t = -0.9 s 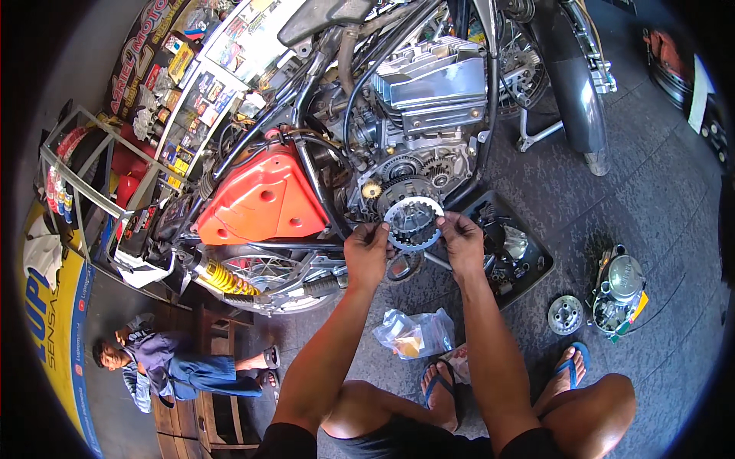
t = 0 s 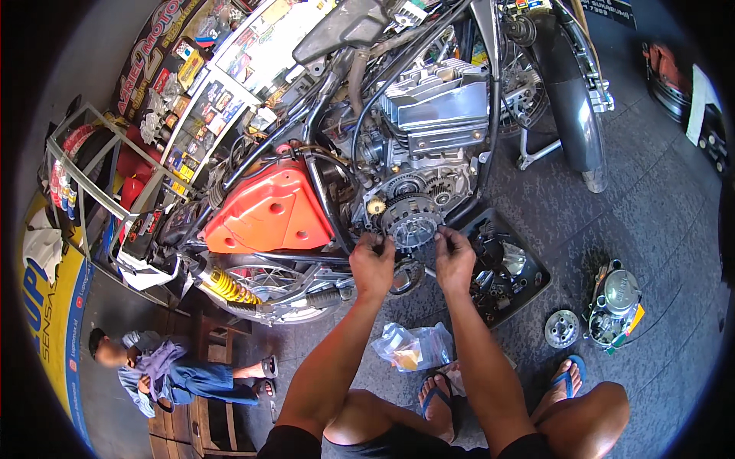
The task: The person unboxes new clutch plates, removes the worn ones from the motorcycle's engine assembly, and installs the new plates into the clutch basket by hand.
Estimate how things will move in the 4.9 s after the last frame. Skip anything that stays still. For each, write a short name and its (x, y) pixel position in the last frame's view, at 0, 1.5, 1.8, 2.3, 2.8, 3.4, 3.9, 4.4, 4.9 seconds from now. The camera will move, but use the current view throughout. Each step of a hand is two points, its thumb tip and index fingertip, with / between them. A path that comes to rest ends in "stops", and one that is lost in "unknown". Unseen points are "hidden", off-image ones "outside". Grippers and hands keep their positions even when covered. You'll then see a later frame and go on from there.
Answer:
clutch friction plate with outer tabs: (404, 277) (404, 277) (404, 277) (419, 278) (435, 279) (425, 257) (419, 260) stops
left hand: (390, 237)/(382, 244) (372, 252)/(372, 247) (369, 268)/(370, 264) (393, 271)/(394, 266) (404, 265)/(406, 260) (394, 252)/(396, 246) (384, 260)/(384, 259) (382, 257)/(384, 255) (380, 253)/(383, 254)
right hand: (440, 236)/(444, 231) (459, 304)/(461, 298) (436, 264)/(439, 255) (462, 264)/(461, 257) (452, 257)/(446, 253) (468, 245)/(464, 240) (446, 257)/(445, 254) stops

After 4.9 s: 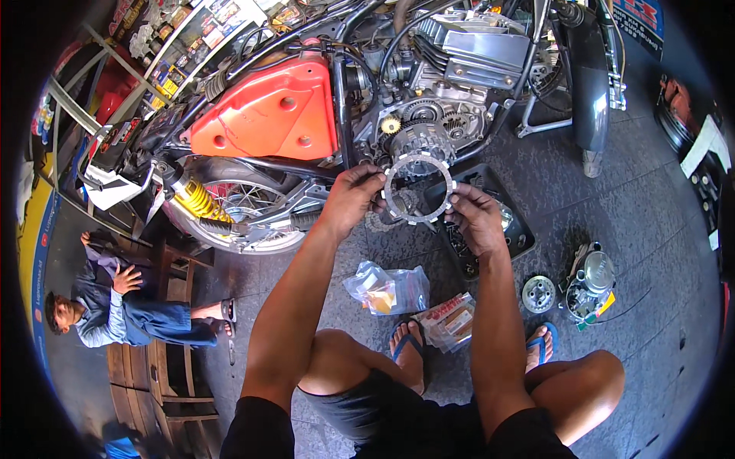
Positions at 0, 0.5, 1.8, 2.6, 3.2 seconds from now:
clutch friction plate with outer tabs: (417, 188) (422, 189) (429, 176) (419, 167) (417, 164)
left hand: (384, 175)/(385, 178) (381, 179)/(389, 178) (397, 168)/(395, 166) (393, 163)/(387, 165) (394, 159)/(388, 160)
right hand: (454, 197)/(449, 188) (454, 199)/(453, 192) (458, 186)/(454, 184) (446, 177)/(445, 176) (445, 173)/(442, 175)

